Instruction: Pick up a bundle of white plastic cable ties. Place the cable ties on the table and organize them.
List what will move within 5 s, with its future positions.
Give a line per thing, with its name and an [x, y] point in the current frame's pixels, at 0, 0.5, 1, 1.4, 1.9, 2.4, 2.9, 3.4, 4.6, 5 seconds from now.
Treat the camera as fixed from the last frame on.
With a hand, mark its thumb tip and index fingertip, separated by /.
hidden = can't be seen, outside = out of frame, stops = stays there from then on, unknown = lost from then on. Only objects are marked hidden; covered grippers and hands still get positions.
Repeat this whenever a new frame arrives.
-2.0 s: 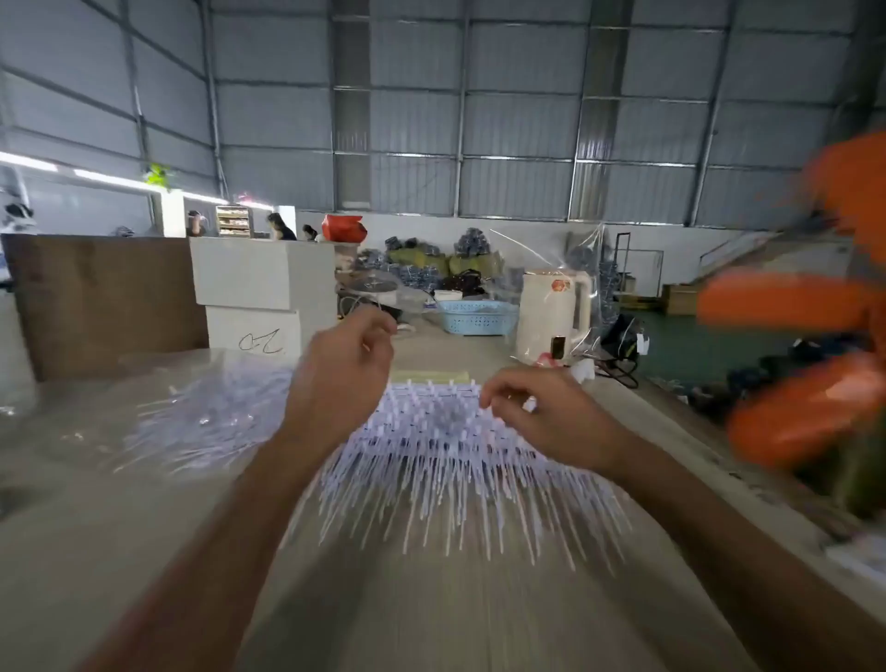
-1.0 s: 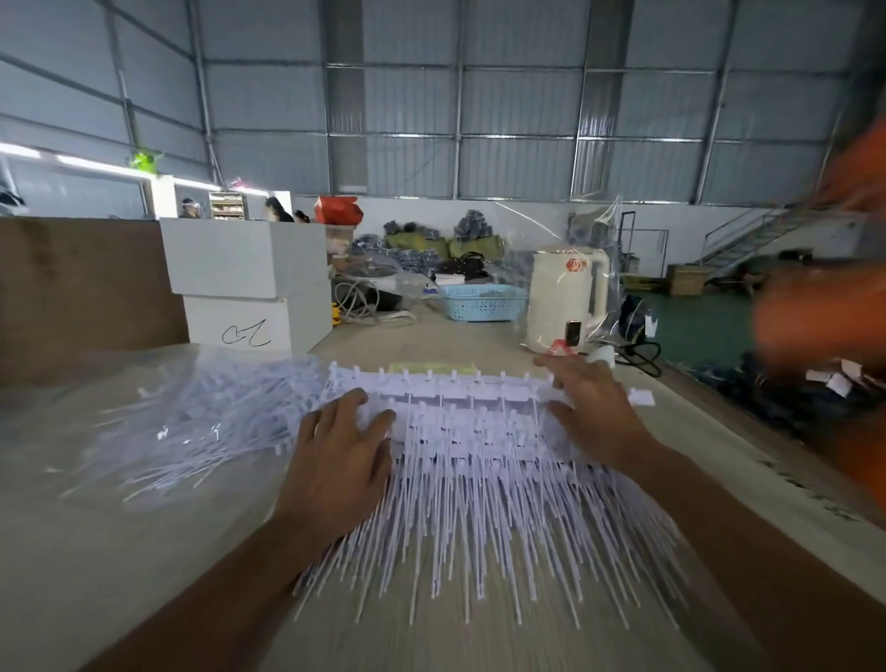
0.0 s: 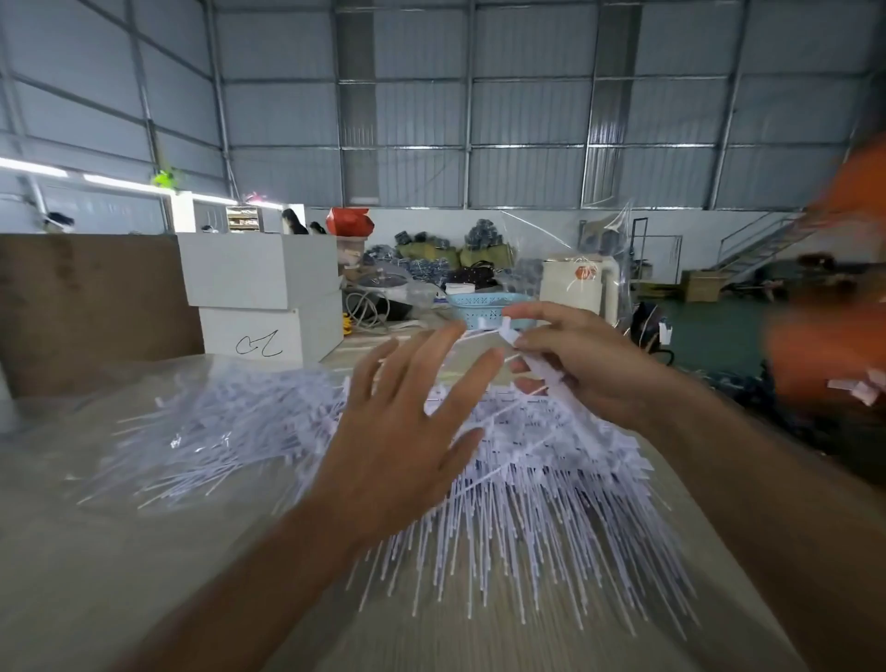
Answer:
strip of joined white cable ties: [533, 363] [532, 291] [410, 280] [429, 265] [435, 444] [446, 439] [422, 529] [409, 546] [379, 522] [371, 520]
left hand: [479, 422]/[484, 348] [422, 315]/[428, 288] [313, 321]/[335, 328] [308, 319]/[330, 323] [181, 328]/[167, 289] [457, 448]/[445, 403] [413, 466]/[416, 468] [303, 430]/[305, 408] [494, 505]/[497, 475] [486, 512]/[488, 496]
right hand: [517, 341]/[502, 317] [550, 281]/[516, 260] [518, 373]/[510, 340] [557, 310]/[553, 312] [563, 438]/[549, 435] [584, 399]/[563, 388] [586, 503]/[578, 503] [579, 507]/[569, 510] [530, 492]/[538, 515] [534, 495]/[533, 505]

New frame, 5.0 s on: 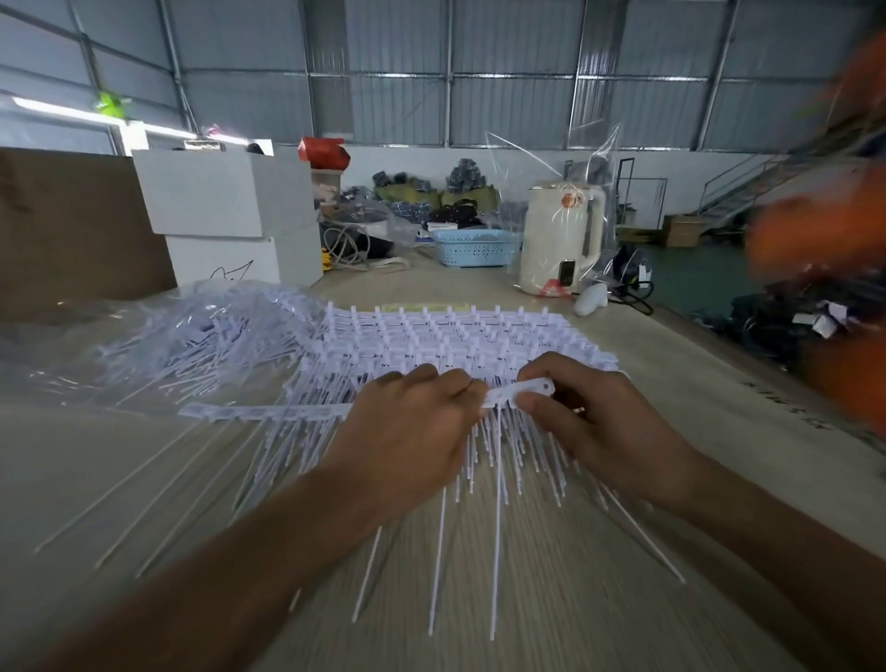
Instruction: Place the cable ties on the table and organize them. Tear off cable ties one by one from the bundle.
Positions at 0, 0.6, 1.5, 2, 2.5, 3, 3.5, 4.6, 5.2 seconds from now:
strip of joined white cable ties: [363, 420] [346, 427] [356, 424] [386, 440] [372, 449] [366, 451] [362, 437] [347, 449] [365, 451]
left hand: [474, 411]/[476, 398] [499, 388]/[485, 412] [525, 410]/[503, 388] [521, 406]/[513, 357] [486, 377]/[462, 428] [485, 379]/[458, 441] [488, 383]/[443, 422] [464, 379]/[489, 385] [484, 386]/[466, 438]
right hand: [520, 392]/[519, 401] [536, 371]/[522, 377] [562, 349]/[539, 360] [535, 387]/[526, 407] [516, 404]/[518, 425] [511, 406]/[514, 416] [502, 402]/[523, 418] [542, 388]/[496, 380] [502, 420]/[508, 414]

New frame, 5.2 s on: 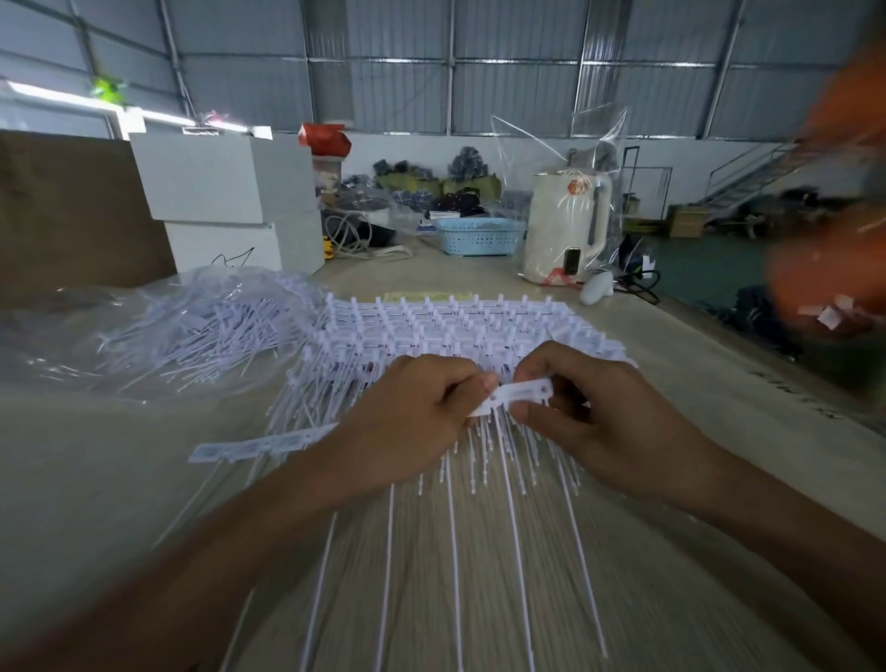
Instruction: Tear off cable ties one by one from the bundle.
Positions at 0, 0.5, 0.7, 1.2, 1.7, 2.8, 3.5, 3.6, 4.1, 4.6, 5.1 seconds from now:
strip of joined white cable ties: [371, 436] [367, 441] [364, 439] [353, 429] [368, 416] [390, 425] [375, 411] [364, 406] [355, 403] [364, 420] [387, 426]
bunch of loose white cable ties: hidden [555, 340] [554, 323] [559, 332] [583, 312] [559, 318] [590, 302] [594, 300] [613, 290] [546, 367] [565, 347]
left hand: [492, 371]/[474, 424] [500, 374]/[456, 422] [499, 366]/[460, 417] [502, 371]/[466, 412] [488, 381]/[496, 413] [488, 351]/[457, 411] [491, 360]/[446, 407] [498, 368]/[451, 406] [483, 358]/[441, 403] [473, 389]/[483, 400] [493, 390]/[515, 369]
right hand: [510, 406]/[516, 399] [526, 400]/[529, 392] [520, 383]/[533, 389] [523, 375]/[533, 385] [541, 371]/[516, 374] [514, 390]/[522, 389] [516, 388]/[501, 377] [517, 390]/[502, 375] [578, 346]/[567, 335] [554, 397]/[532, 317] [556, 359]/[547, 353]

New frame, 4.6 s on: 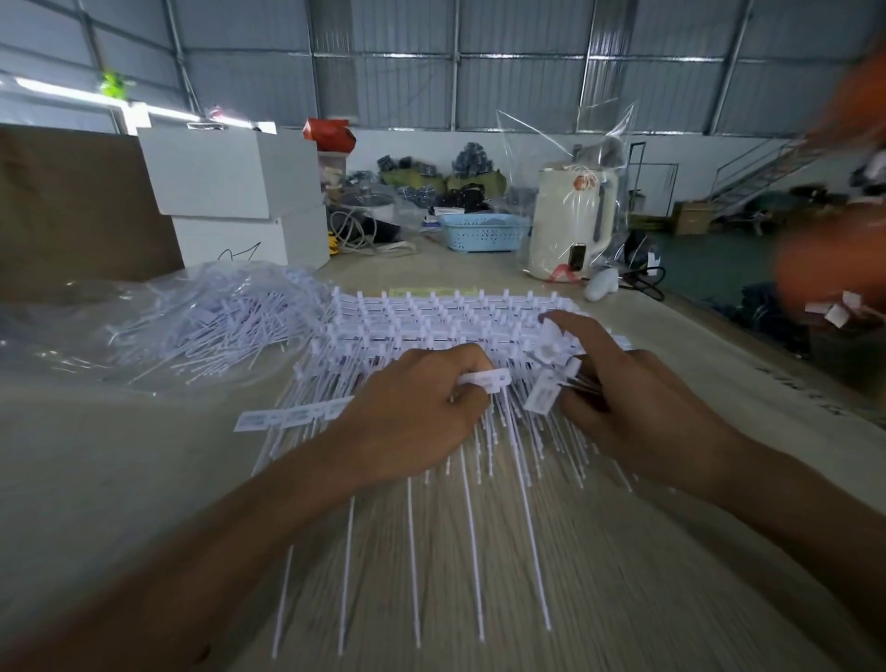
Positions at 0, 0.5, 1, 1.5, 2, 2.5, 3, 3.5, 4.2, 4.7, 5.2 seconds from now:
strip of joined white cable ties: [374, 410] [397, 417] [403, 415] [430, 404] [417, 396] [411, 390] [389, 364] [417, 405] [441, 394] [443, 391] [438, 384]
bunch of loose white cable ties: [554, 360] [573, 340] [559, 379] [587, 329] [567, 361] [588, 340] [576, 357] [599, 324] [586, 332] [603, 327] [589, 340]
left hand: [481, 381]/[492, 392] [501, 382]/[523, 361] [519, 398]/[522, 371] [508, 406]/[539, 357] [496, 384]/[518, 374] [502, 369]/[511, 345] [459, 384]/[502, 367] [515, 379]/[503, 375] [542, 397]/[517, 359] [501, 359]/[502, 350] [503, 360]/[503, 347]
right hand: [561, 390]/[540, 310] [564, 352]/[555, 346] [526, 387]/[549, 415] [551, 338]/[578, 391] [530, 370]/[535, 401] [542, 362]/[543, 386] [549, 363]/[570, 407] [570, 327]/[581, 382] [536, 346]/[549, 390] [543, 334]/[560, 385] [576, 358]/[585, 371]

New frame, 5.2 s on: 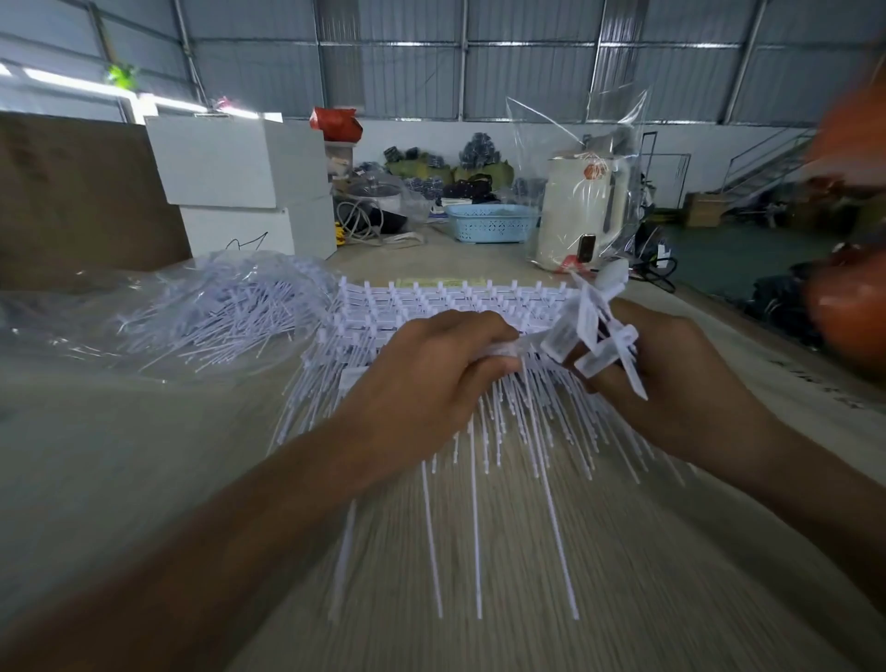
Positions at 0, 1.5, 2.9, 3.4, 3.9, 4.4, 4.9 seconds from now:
strip of joined white cable ties: [443, 374] [462, 377] [468, 374] [460, 376] [456, 368] [468, 368] [469, 370]
bunch of loose white cable ties: [598, 330] [628, 309] [607, 310] [588, 344] [594, 358] [627, 301] [623, 307]
left hand: [510, 350]/[510, 337] [515, 359]/[510, 330] [496, 351]/[500, 350] [489, 356]/[495, 367] [491, 347]/[494, 341] [506, 367]/[506, 345] [502, 369]/[503, 347]
right hand: [584, 348]/[594, 361] [583, 302]/[578, 362] [549, 350]/[576, 386] [577, 356]/[588, 388] [595, 356]/[590, 378] [579, 326]/[596, 391] [549, 351]/[528, 322]

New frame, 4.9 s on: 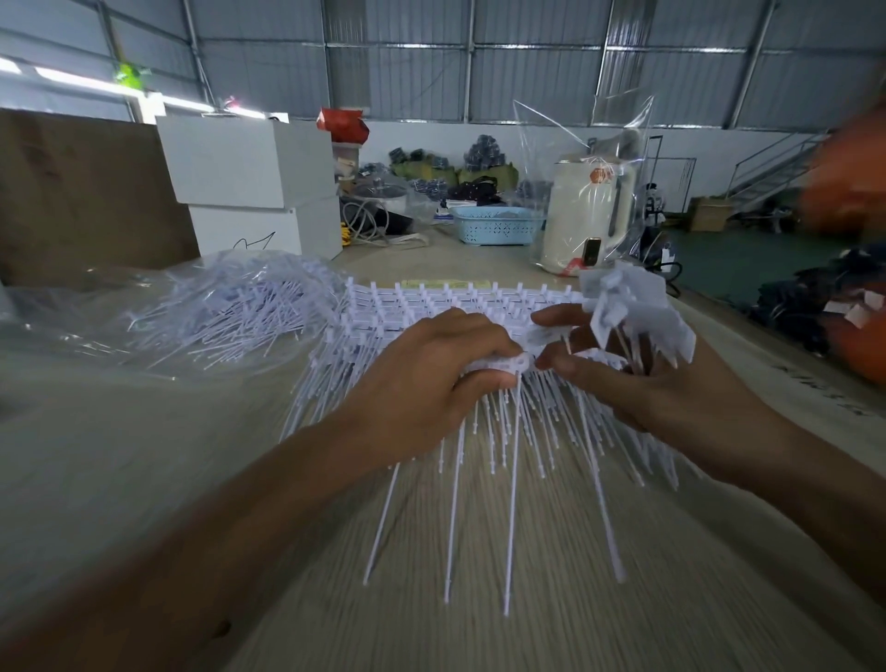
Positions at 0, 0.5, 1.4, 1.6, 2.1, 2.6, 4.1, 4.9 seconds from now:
strip of joined white cable ties: [478, 371] [481, 370] [492, 376] [501, 368] [492, 375] [482, 362] [467, 374] [456, 384]
bunch of loose white cable ties: [633, 312] [608, 307] [582, 387] [600, 367] [591, 387] [634, 314] [553, 409] [572, 403]
left hand: [511, 371]/[511, 349] [517, 369]/[517, 345] [529, 389]/[523, 352] [530, 383]/[528, 352] [520, 388]/[521, 372] [515, 358]/[519, 342] [495, 365]/[503, 357] [491, 371]/[511, 368]
right hand: [558, 354]/[538, 325] [574, 336]/[569, 390] [576, 385]/[574, 409] [591, 368]/[584, 365] [569, 374]/[552, 387] [560, 359]/[550, 361] [598, 392]/[543, 374] [603, 385]/[553, 368]

